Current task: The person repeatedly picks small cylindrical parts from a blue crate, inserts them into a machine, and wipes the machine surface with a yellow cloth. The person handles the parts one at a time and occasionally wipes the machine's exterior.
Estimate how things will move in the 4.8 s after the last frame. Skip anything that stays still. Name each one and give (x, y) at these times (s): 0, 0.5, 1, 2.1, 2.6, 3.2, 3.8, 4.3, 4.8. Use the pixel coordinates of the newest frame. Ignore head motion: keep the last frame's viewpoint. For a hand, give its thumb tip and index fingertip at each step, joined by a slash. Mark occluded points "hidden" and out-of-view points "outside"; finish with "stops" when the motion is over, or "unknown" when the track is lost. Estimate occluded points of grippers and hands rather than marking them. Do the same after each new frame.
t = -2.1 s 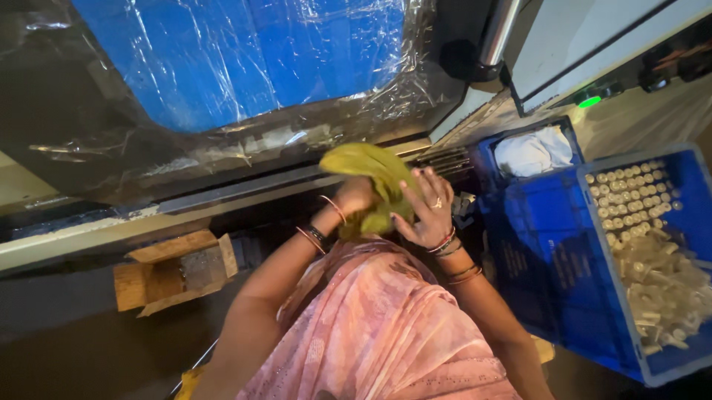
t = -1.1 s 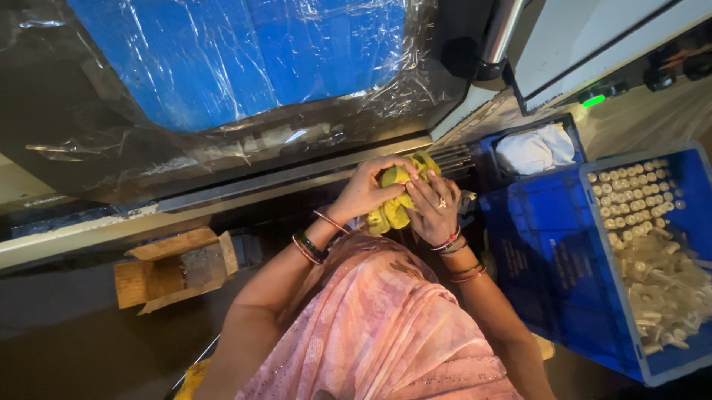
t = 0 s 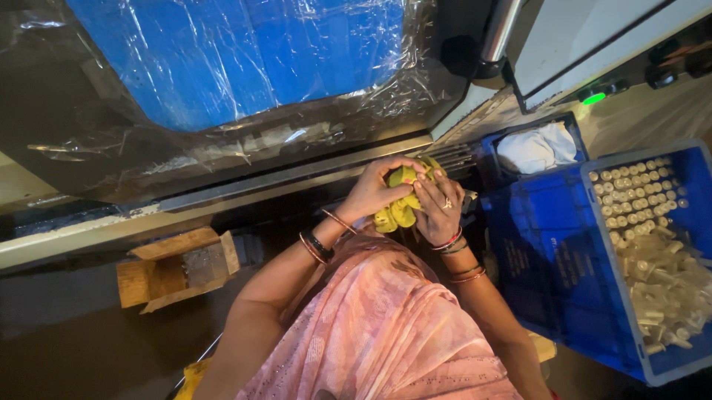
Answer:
yellow patterned cloth: (402, 193) (403, 190) (430, 151) (427, 175) (413, 171) (446, 169) (392, 167) (378, 163) (395, 172)
left hand: (411, 188)/(420, 170) (409, 185)/(408, 168) (447, 210)/(451, 197) (410, 176)/(426, 181) (395, 160)/(422, 158) (401, 171)/(429, 187) (372, 153)/(393, 147) (371, 148)/(397, 149) (385, 171)/(411, 176)
right hand: (415, 203)/(417, 184) (416, 200)/(422, 180) (424, 172)/(424, 152) (417, 187)/(426, 175) (411, 203)/(437, 165) (459, 166)/(456, 148) (370, 233)/(379, 184) (462, 198)/(406, 178) (459, 185)/(417, 164)

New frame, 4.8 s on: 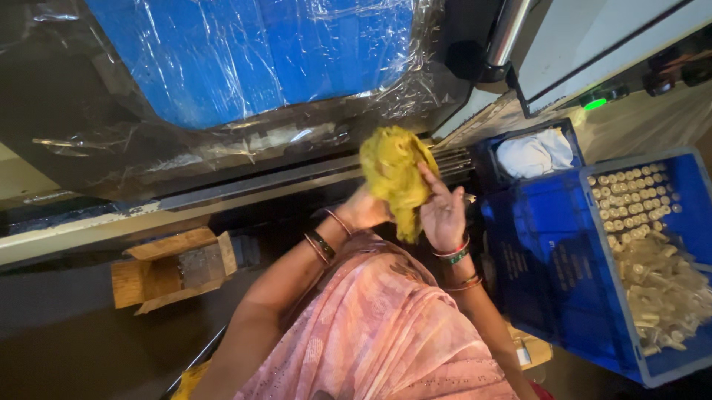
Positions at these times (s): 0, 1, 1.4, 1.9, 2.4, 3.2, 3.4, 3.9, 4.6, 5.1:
yellow patterned cloth: (396, 174) (390, 165) (383, 180) (404, 173) (377, 167) (387, 162) (423, 189) (408, 193) (477, 182) (434, 197)
left hand: (387, 174)/(412, 178) (372, 158)/(391, 157) (376, 178)/(398, 167) (409, 193)/(409, 172) (379, 163)/(391, 160) (372, 168)/(390, 159) (399, 204)/(407, 181) (405, 181)/(424, 182) (381, 152)/(437, 175) (401, 170)/(443, 188)
right hand: (461, 188)/(419, 166) (438, 217)/(400, 179) (481, 185)/(428, 159) (405, 194)/(409, 170) (368, 214)/(387, 175) (428, 196)/(416, 188) (458, 194)/(438, 174) (397, 208)/(418, 176) (477, 179)/(489, 158) (435, 196)/(449, 179)

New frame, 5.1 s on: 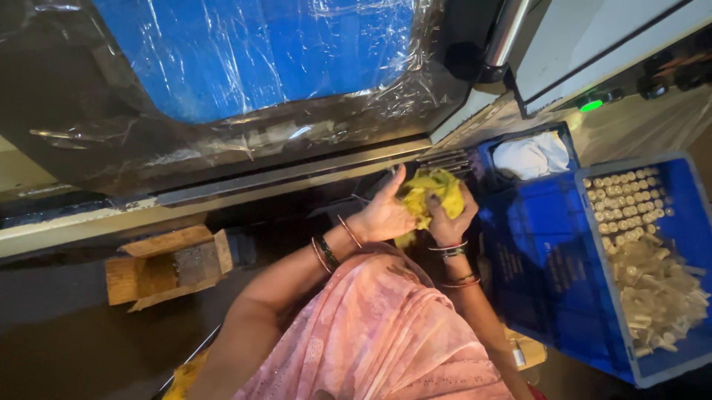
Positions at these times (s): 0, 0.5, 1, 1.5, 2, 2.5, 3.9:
yellow patterned cloth: (432, 197) (474, 195) (438, 187) (467, 183) (404, 209) (461, 184) outside
left hand: (399, 169)/(440, 188) (378, 146)/(442, 170) (388, 161)/(441, 172) (455, 259)/(470, 200) (413, 167)/(434, 151) (403, 171)/(444, 189) (447, 75)/(455, 61)
right hand: (432, 196)/(447, 179) (493, 193)/(486, 173) (429, 188)/(458, 166) (487, 190)/(476, 166) (390, 212)/(414, 184) (455, 179)/(464, 171) outside

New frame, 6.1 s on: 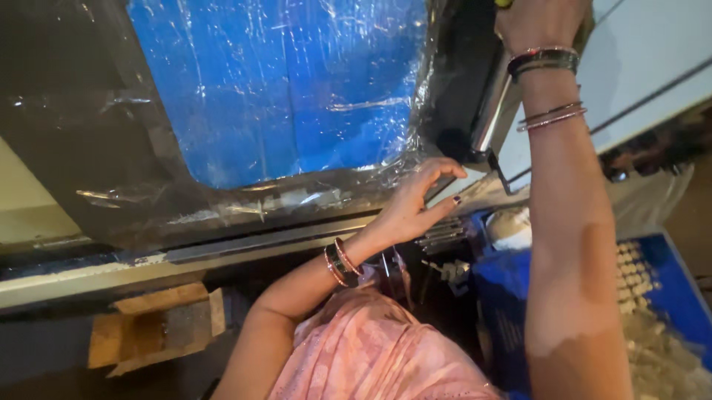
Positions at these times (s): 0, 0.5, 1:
left hand: (453, 205)/(457, 174) (425, 187)/(426, 161) (400, 143)/(396, 120)

